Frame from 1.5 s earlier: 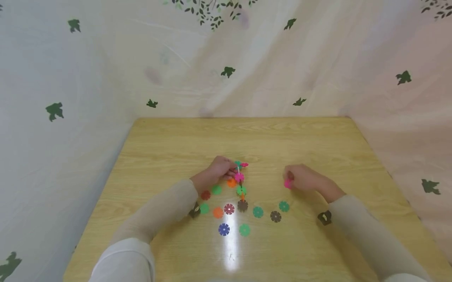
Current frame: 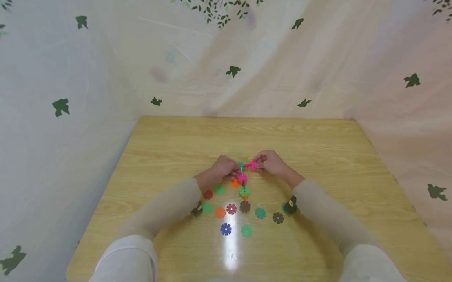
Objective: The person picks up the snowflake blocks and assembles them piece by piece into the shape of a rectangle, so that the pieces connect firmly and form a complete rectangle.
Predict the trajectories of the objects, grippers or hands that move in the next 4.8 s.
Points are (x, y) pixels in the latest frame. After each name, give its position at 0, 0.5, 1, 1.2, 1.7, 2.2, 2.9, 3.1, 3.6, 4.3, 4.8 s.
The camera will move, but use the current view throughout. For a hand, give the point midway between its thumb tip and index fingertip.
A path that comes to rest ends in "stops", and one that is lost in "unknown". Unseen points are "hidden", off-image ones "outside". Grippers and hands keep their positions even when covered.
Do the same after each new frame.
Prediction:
chain of joined snowflake blocks: (243, 182) (242, 181) (243, 181) (243, 181) (243, 181) (244, 180) (243, 167) (243, 166) (247, 198) (243, 180) (243, 179)
orange snowflake block: (234, 183) (234, 183) (234, 183) (234, 183) (234, 183) (234, 183) (230, 190) (229, 192) (230, 184) (262, 163) (260, 164)
right hand: (255, 163) (254, 163) (255, 165) (255, 165) (254, 163) (255, 166) (234, 191) (233, 191) (233, 183) (263, 164) (261, 165)

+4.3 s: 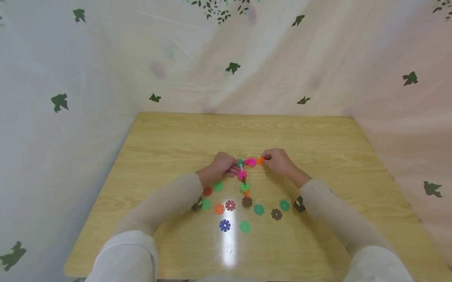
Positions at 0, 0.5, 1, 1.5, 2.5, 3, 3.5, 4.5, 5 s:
pink snowflake block: (252, 162) (252, 163) (252, 162) (252, 163) (252, 164) (251, 163) (246, 161) (228, 170) (229, 170)
orange snowflake block: (261, 161) (259, 161) (258, 160) (257, 161) (259, 163) (258, 162) (254, 159) (228, 163) (228, 162)
teal snowflake block: (259, 209) (259, 209) (259, 209) (259, 209) (259, 209) (255, 203) (261, 182) (268, 163) (242, 155)
left hand: (240, 165) (240, 165) (238, 165) (238, 164) (239, 165) (238, 164) (235, 163) (228, 183) (229, 166)
right hand: (262, 162) (260, 162) (259, 162) (259, 163) (258, 196) (255, 204) (260, 184) (268, 163) (243, 154)

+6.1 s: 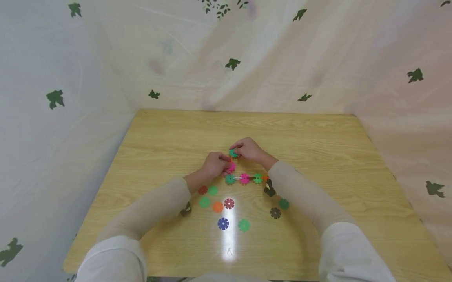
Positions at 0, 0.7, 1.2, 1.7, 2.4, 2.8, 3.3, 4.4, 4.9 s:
light green snowflake block: (244, 226) (244, 226) (244, 226) (244, 226) (241, 223) (241, 221) (241, 174) (238, 156) (236, 159)
right hand: (233, 150) (232, 151) (232, 152) (235, 152) (239, 223) (241, 222) (241, 175) (240, 157) (238, 159)

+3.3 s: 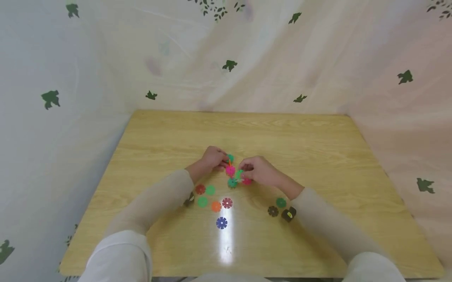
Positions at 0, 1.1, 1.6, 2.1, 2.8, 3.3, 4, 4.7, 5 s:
chain of joined snowflake blocks: (246, 181) (246, 181) (247, 181) (248, 181) (249, 179) (236, 184) (248, 182) stops
light green snowflake block: (239, 175) (235, 157) stops
red snowflake block: (227, 203) (227, 203) (227, 203) (227, 203) (227, 203) (232, 175) (244, 157) stops
right hand: (239, 175) (237, 158) (236, 159) (235, 161) (228, 206) (233, 176) (246, 156) (243, 157) (241, 157)

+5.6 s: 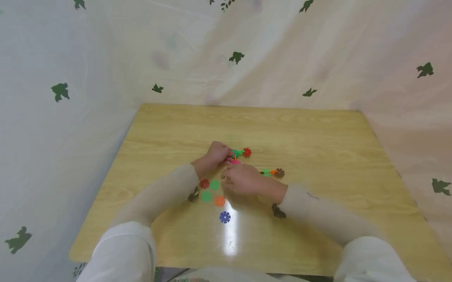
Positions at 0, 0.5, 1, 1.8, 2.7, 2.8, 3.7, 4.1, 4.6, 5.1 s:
chain of joined snowflake blocks: (264, 172) (253, 176) stops
orange snowflake block: (220, 201) (218, 200) (220, 194) (257, 151) stops
right hand: (226, 180) (219, 202) (222, 193) (259, 152) (257, 153) (257, 153) (254, 154) (256, 153) (225, 212) (225, 217)

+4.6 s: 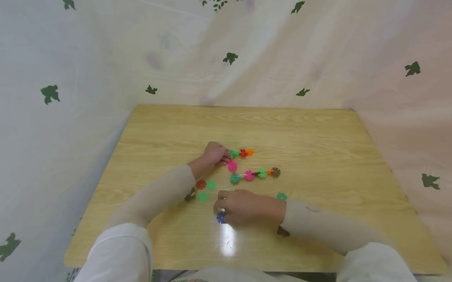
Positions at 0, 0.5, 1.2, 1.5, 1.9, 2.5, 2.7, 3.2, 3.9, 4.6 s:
chain of joined snowflake blocks: (249, 175) (249, 175) (249, 176) (249, 176) (249, 176) (248, 176) (249, 176) (249, 176) (250, 175) (263, 180)
pink snowflake block: (232, 167) (233, 167) (232, 167) (232, 167) (232, 167) (232, 167) (232, 166) (232, 166) (232, 167) (248, 193)
orange snowflake block: (232, 160) (232, 160) (232, 160) (232, 161) (231, 161) (232, 160) (232, 160) (232, 160) (232, 161) (241, 192)
teal snowflake block: (232, 154) (232, 154) (231, 154) (231, 155) (231, 154) (231, 154) (232, 154) (231, 154) (231, 155) (234, 193)
light green snowflake block: (237, 154) (237, 154) (236, 154) (236, 154) (236, 154) (236, 154) (237, 153) (236, 154) (236, 154) (234, 186)
red snowflake block: (243, 154) (243, 154) (242, 154) (243, 154) (243, 153) (243, 154) (243, 153) (243, 153) (241, 153) (234, 177)
orange snowflake block: (250, 153) (250, 152) (249, 153) (250, 152) (249, 152) (250, 152) (249, 152) (249, 152) (248, 151) (234, 170)
blue snowflake block: (221, 218) (223, 216) (254, 145) (257, 148) (258, 152) (257, 154) (256, 152) (255, 152) (253, 151) (233, 164)
left hand: (229, 153) (229, 153) (228, 153) (230, 154) (229, 154) (229, 153) (229, 153) (229, 153) (228, 157) (226, 190)
right hand: (221, 212) (222, 217) (253, 144) (259, 146) (259, 151) (259, 151) (258, 150) (256, 149) (261, 146) (280, 197)

